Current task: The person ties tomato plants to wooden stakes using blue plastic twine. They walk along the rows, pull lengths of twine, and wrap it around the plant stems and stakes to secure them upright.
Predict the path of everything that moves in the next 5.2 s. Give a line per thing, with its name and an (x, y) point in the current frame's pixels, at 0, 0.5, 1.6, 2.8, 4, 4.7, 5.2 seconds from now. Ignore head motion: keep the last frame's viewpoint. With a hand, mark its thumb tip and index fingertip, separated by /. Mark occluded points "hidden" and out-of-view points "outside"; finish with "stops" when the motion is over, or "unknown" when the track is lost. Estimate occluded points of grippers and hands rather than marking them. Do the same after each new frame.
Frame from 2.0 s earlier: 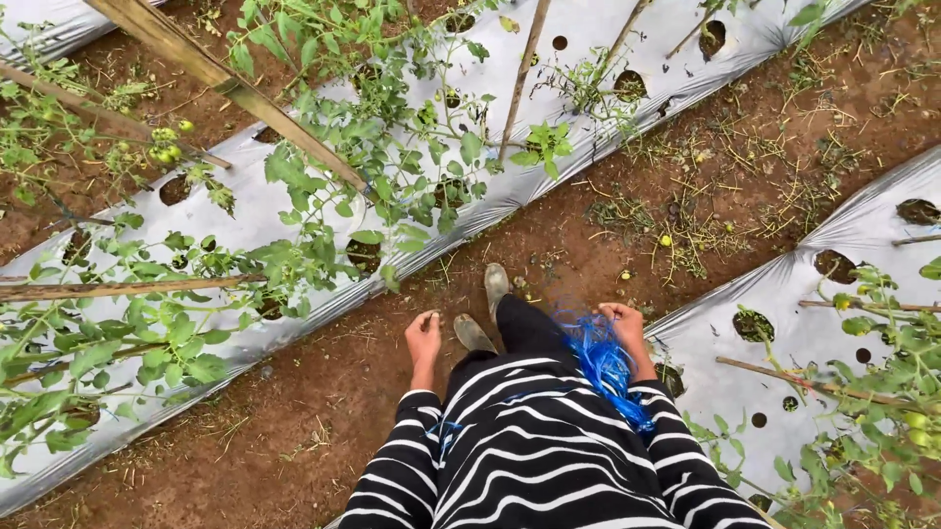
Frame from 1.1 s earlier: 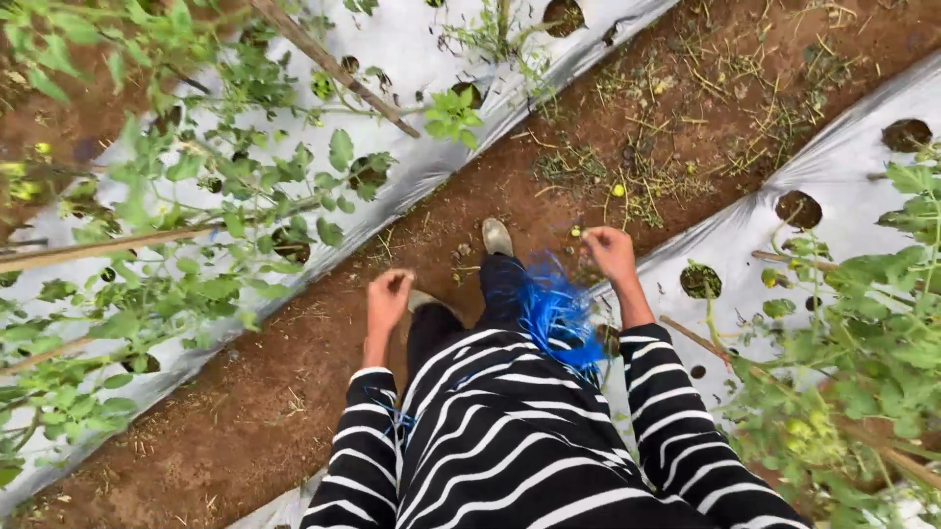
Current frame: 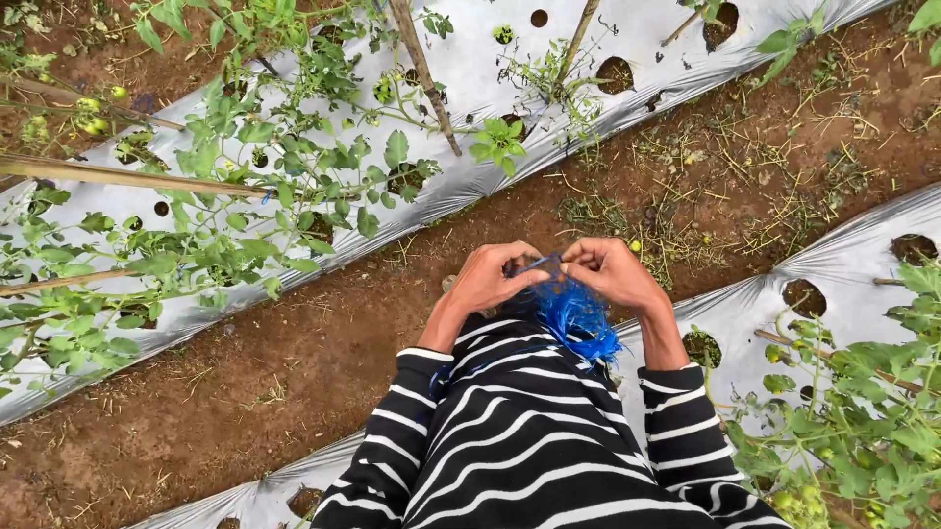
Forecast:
strand of blue plastic twine: (547, 260) (495, 268) (447, 219) (500, 131) hidden hidden (420, 107)
tomato plant with yellow flowers and green fruit: (375, 88) (375, 88) (375, 88) (375, 88) (375, 88) (375, 88) (420, 117)
left hand: (547, 276)/(543, 257) (478, 268)/(470, 281) (408, 241)/(403, 242) (479, 147)/(473, 154) (436, 134)/(439, 135) (425, 122)/(410, 120) (422, 122)/(414, 118)
right hand: (564, 275)/(559, 272) (512, 278)/(510, 277) (526, 212)/(517, 202) (522, 118)/(523, 127) (442, 92)/(444, 97) (412, 109)/(414, 107) (422, 113)/(425, 108)

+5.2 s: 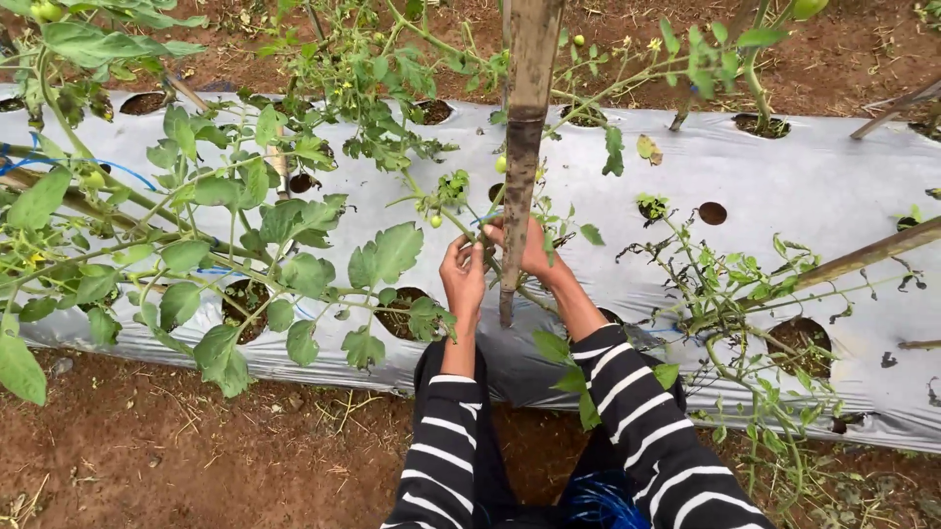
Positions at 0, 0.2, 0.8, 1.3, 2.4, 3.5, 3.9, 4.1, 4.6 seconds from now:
strand of blue plastic twine: (485, 222) (479, 240) (516, 261) hidden (596, 282) (620, 311) (622, 320) (618, 310) (605, 282)
tomato plant with yellow flowers and green fruit: (470, 228) (466, 239) (465, 245) (468, 269) (499, 242) (554, 242) (561, 243) stops
left hand: (475, 245)/(467, 233) (463, 257)/(460, 252) (414, 216)/(416, 207) (423, 242)/(421, 228) (469, 222)/(461, 205) (543, 238)/(548, 207) (552, 296)/(558, 221) (562, 268)/(575, 228) (525, 266)/(567, 215)
right hand: (482, 231)/(491, 227) (470, 245)/(475, 245) (489, 266)/(497, 265) (507, 285)/(507, 279) (550, 274)/(545, 276) (599, 301)/(590, 301) (609, 309)/(587, 330) (606, 324)/(584, 346) (650, 285)/(618, 313)

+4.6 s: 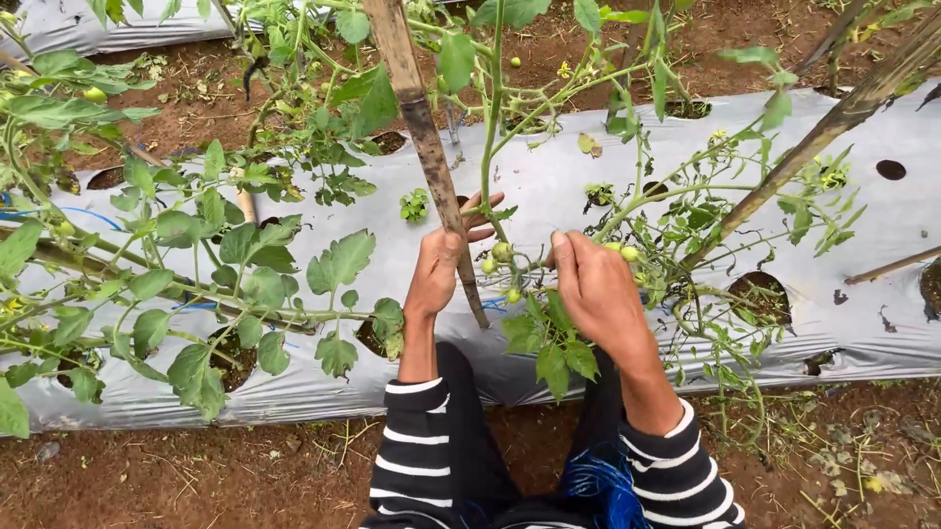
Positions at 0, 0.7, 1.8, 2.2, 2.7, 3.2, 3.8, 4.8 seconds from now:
strand of blue plastic twine: (536, 245) (495, 193) (529, 207) (494, 196) (518, 185) (476, 196) (511, 199) (506, 226)
tomato plant with yellow flowers and green fruit: (497, 220) (489, 198) (514, 219) (487, 206) (490, 198) (486, 200) (488, 190) (499, 185)
left hand: (454, 231)/(487, 190) (450, 230)/(486, 207) (451, 233)/(462, 208) (427, 217)/(461, 198) (445, 182)/(479, 178) (472, 196)/(479, 188) (471, 206)/(479, 192) (427, 223)/(419, 195)
right hand: (561, 232)/(546, 265) (508, 164)/(499, 194) (554, 160)/(544, 201) (506, 178)/(515, 222) (554, 178)/(553, 183) (502, 193)/(488, 200) (484, 201)/(493, 227) (510, 223)/(510, 240)

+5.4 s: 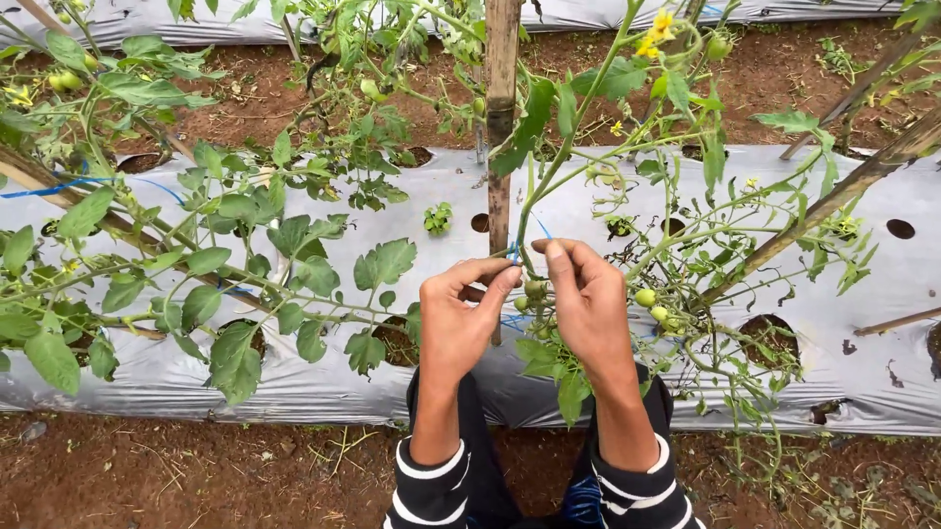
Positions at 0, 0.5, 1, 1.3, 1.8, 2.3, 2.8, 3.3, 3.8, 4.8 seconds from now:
strand of blue plastic twine: (522, 250) (534, 264) (522, 255) (527, 251) (530, 223) (525, 208) (516, 209) (519, 217) (505, 244) (512, 217)
tomato plant with yellow flowers and green fruit: (526, 209) (527, 207) (524, 201) (524, 199) stops
left hand: (515, 269)/(515, 257) (532, 285)/(537, 279) (530, 289)/(532, 281) (526, 278)/(532, 271) (519, 270)/(526, 259) (473, 225)/(481, 214) (496, 210)/(501, 196) (500, 215)/(501, 198) (468, 257)/(471, 250) (498, 263)/(508, 257)
right hand: (551, 250)/(532, 254) (544, 263)/(541, 264) (520, 253)/(516, 246) (542, 245)/(535, 241) (525, 250)/(523, 252) (533, 213)/(530, 219) (517, 209)/(513, 216) (520, 217)/(513, 216) (509, 256)/(499, 257) (488, 237)/(491, 238)

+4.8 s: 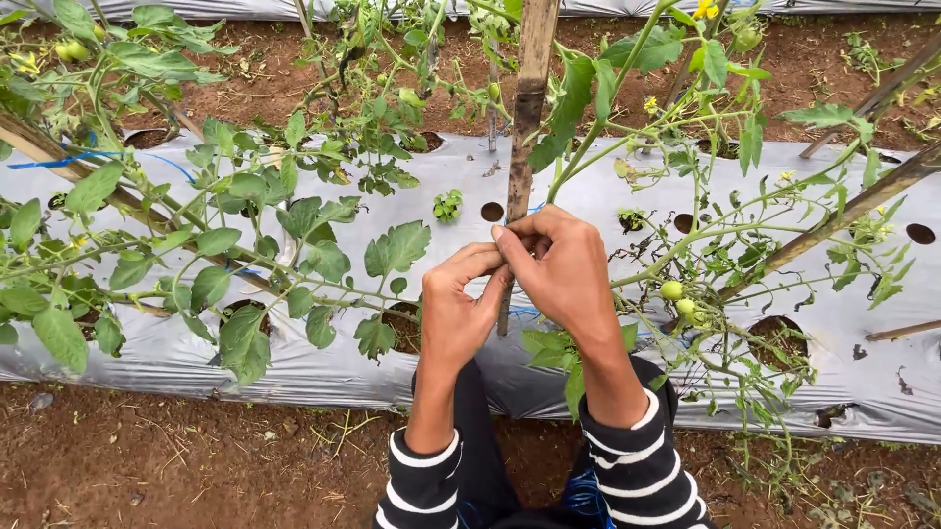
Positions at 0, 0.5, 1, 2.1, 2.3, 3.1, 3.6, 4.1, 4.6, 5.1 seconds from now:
strand of blue plastic twine: (529, 215) (507, 232) (521, 222) (518, 218) (506, 216) (504, 226) (511, 222) (519, 216) (516, 219) (513, 222)
left hand: (513, 262)/(523, 256) (488, 256)/(489, 242) (501, 240)/(496, 247) (507, 242)/(517, 222) (503, 232)/(509, 223) (481, 234)/(480, 233) (485, 237)/(490, 241) (502, 238)/(507, 240) (509, 241)/(511, 235) (493, 270)/(507, 230)
right hand: (503, 234)/(507, 235) (529, 235)/(513, 237) (511, 254)/(498, 251) (524, 238)/(508, 245) (518, 234)/(504, 236) (527, 222)/(526, 223) (528, 219)/(520, 219) (516, 231)/(513, 236) (516, 236)/(505, 232) (526, 232)/(520, 235)

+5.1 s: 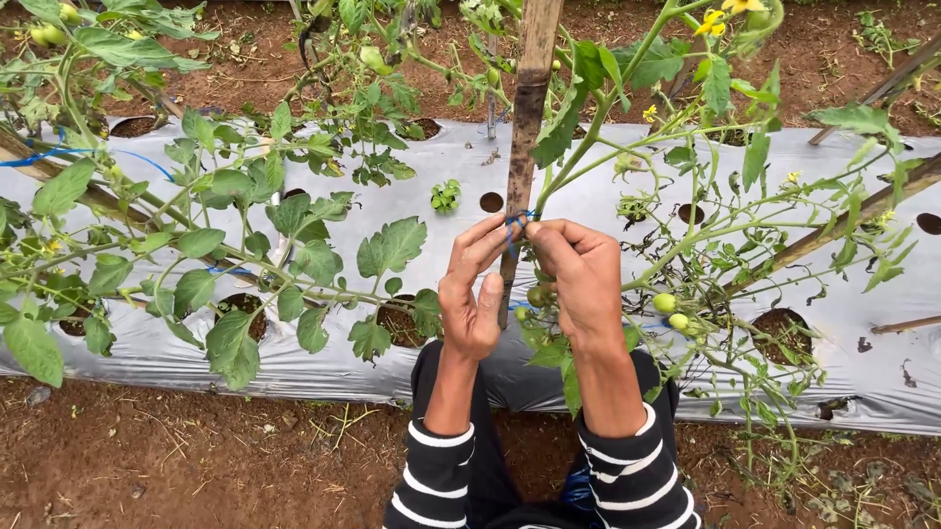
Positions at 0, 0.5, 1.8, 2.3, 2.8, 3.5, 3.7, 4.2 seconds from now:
left hand: (498, 273)/(513, 230) (483, 298)/(506, 230) (515, 234)/(507, 217) (511, 239)/(501, 241) (490, 234)/(471, 258) (478, 225)/(465, 257) (474, 224)/(463, 263) (505, 239)/(506, 218)

